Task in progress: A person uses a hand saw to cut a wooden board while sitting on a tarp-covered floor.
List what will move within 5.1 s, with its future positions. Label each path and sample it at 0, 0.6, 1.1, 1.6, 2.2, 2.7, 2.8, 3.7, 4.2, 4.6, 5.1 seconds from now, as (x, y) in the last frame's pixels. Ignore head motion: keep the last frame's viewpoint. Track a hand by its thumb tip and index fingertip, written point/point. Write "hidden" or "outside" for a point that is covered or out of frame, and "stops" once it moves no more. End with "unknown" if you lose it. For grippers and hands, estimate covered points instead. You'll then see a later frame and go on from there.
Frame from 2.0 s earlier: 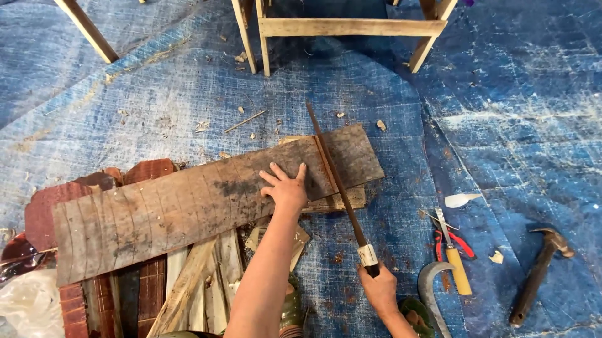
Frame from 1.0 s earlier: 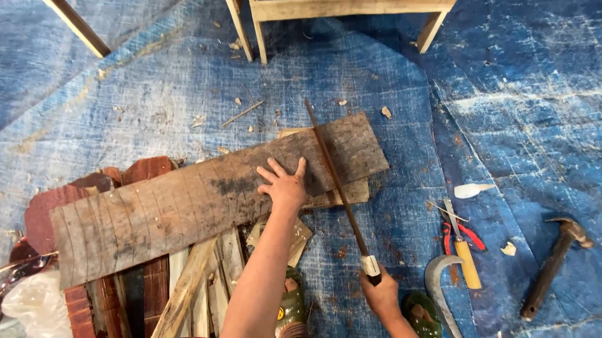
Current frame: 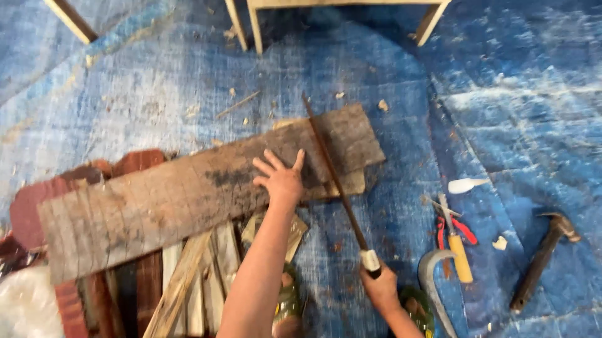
hand saw: (341, 197) (342, 201) (334, 186) (317, 146) (329, 162) (348, 165) (352, 166) (354, 161) (348, 176) (345, 178) (350, 172)
left hand: (284, 188)/(299, 157) (292, 194)/(297, 159) (297, 193)/(298, 159) (303, 194)/(293, 157) (300, 215)/(295, 186) (270, 332)/(275, 243) (256, 328)/(256, 240) (224, 323)/(241, 224) (244, 307)/(256, 222) (235, 273)/(242, 202) (272, 257)/(280, 210)
right hand: (360, 274)/(368, 264) (359, 276)/(368, 262) (353, 255)/(358, 241) (340, 209)/(347, 203) (341, 242)/(352, 231) (336, 244)/(339, 238) (314, 242)/(318, 236) (303, 234)/(301, 227) (338, 249)/(347, 254) (334, 248)/(340, 244) (353, 240)/(358, 233)

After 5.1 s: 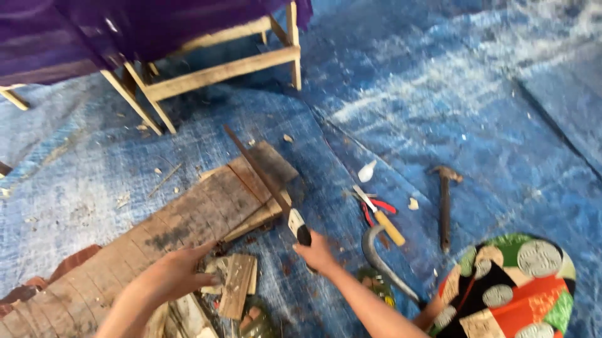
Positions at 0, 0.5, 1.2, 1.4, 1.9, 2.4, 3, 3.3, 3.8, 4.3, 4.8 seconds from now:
hand saw: (274, 192) (275, 198) (274, 216) (277, 217) (275, 217) (262, 204) (260, 203) (290, 231) (282, 220) (239, 183) (273, 214)
left hand: (219, 278)/(217, 239) (240, 220)/(223, 196) (238, 226)/(225, 198) (230, 228)/(226, 198) (231, 230)/(225, 199) (241, 228)/(224, 198) (241, 226)/(224, 197) (242, 226)/(227, 196) (241, 230)/(227, 197) (242, 232)/(226, 200) (234, 228)/(225, 195)
right hand: (296, 246)/(299, 239) (302, 255)/(304, 251) (307, 268)/(314, 263) (310, 272)/(319, 265) (306, 272)/(312, 268) (298, 260)/(300, 254) (293, 251)/(298, 246) (326, 285)/(332, 273) (321, 271)/(327, 253) (268, 220)/(278, 218) (306, 258)/(314, 246)

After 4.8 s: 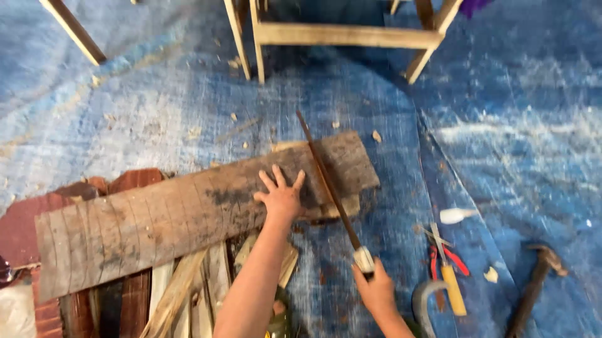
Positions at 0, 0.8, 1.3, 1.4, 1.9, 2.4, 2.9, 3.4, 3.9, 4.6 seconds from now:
hand saw: (337, 203) (320, 167) (333, 202) (320, 169) (334, 198) (343, 221) (335, 198) (317, 153) (335, 194) (328, 176)
right hand: (355, 263)/(367, 253) (337, 228)/(345, 223) (349, 262)/(358, 251) (339, 231)/(348, 225) (350, 260)/(359, 251) (356, 289)/(364, 279) (350, 268)/(355, 259) (335, 209)/(341, 208) (350, 260)/(356, 255) (344, 244)/(353, 241)

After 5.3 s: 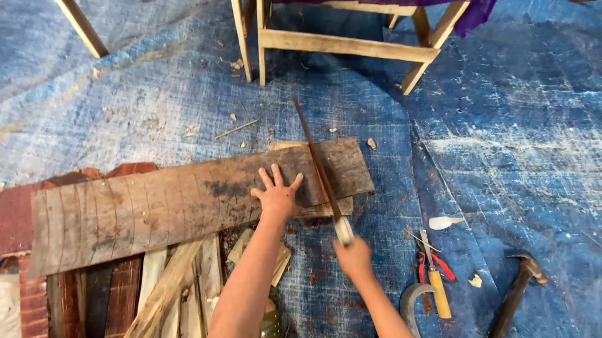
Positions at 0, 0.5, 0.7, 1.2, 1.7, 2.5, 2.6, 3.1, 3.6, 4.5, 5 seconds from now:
hand saw: (325, 182) (338, 232) (341, 238) (344, 230) (320, 167) (323, 169) (323, 169) (397, 215) (402, 212) (390, 208) (390, 208)
long weathered wooden board: (203, 201) (203, 201) (203, 201) (203, 201) (203, 201) (214, 195) (213, 197) (212, 188) (204, 193) (222, 167) (210, 174)
left hand: (293, 208)/(297, 176) (297, 208)/(298, 175) (298, 207)/(299, 174) (300, 211)/(299, 176) (300, 212)/(298, 176) (302, 217)/(300, 177) (304, 220)/(300, 180) (297, 252)/(295, 243) (249, 215)/(260, 228) (200, 188)/(218, 184) (199, 193)/(217, 192)
right hand: (337, 246)/(344, 244) (347, 304)/(358, 295) (348, 305)/(357, 299) (357, 298)/(373, 281) (328, 214)/(338, 210) (327, 219)/(337, 216) (326, 218)/(340, 215) (377, 236)/(390, 228) (384, 245)/(404, 235) (341, 211)/(352, 219) (352, 202)/(358, 206)

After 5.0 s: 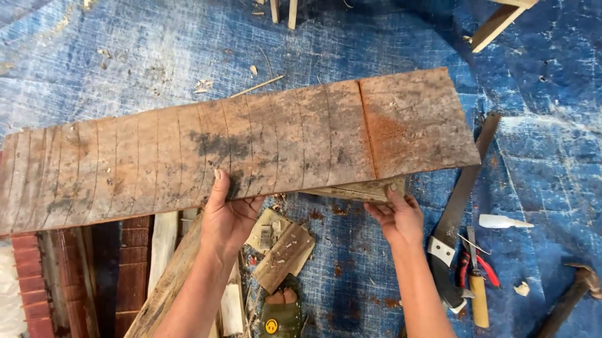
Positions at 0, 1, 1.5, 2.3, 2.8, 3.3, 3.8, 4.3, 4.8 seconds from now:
hand saw: (452, 214) (452, 214) (452, 214) (463, 205) (482, 213) (571, 225) (552, 253) (399, 227) (390, 187)
long weathered wooden board: (230, 150) (213, 159) (217, 174) (220, 175) (219, 168) stops
short pale wooden block: (356, 184) (349, 184) (373, 203) (366, 193) stops
left hand: (218, 173)/(238, 171) (207, 182)/(228, 179) (224, 194)/(246, 190) (251, 192)/(264, 195) (296, 257)/(299, 227) (326, 200)/(333, 154) (331, 194)/(329, 149) (321, 192)/(328, 149) (317, 189)/(330, 150)
right hand: (394, 187)/(398, 191) (344, 192)/(336, 196) (372, 212)/(365, 214) (427, 266)/(449, 258) (437, 264)/(453, 262) (496, 242)/(491, 248) (445, 265)/(456, 260) (378, 272)/(389, 259) (369, 232)/(377, 222)

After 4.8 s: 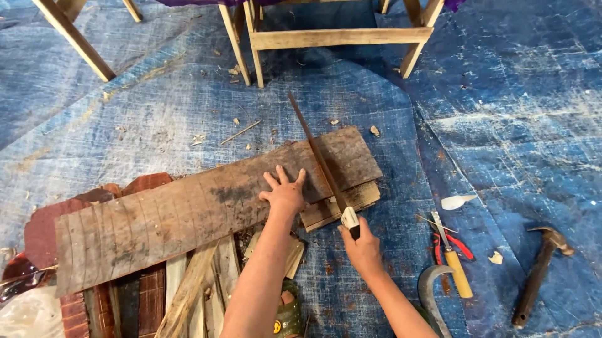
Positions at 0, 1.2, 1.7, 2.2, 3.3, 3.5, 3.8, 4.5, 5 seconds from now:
hand saw: (326, 174) (326, 176) (319, 170) (322, 170) (326, 177) (334, 183) (336, 199) (321, 166) (328, 178)
left hand: (296, 204)/(301, 171) (309, 201)/(300, 171) (307, 202)/(297, 174) (306, 201)/(298, 170) (302, 199)/(298, 168) (306, 201)/(301, 170) stops
right hand: (342, 231)/(349, 222) (344, 239)/(352, 228) (336, 225)/(353, 215) (342, 232)/(351, 224) (349, 242)/(357, 234) (353, 253)/(362, 243) (358, 261)/(368, 248) (339, 226)/(347, 220) (349, 243)/(357, 234)

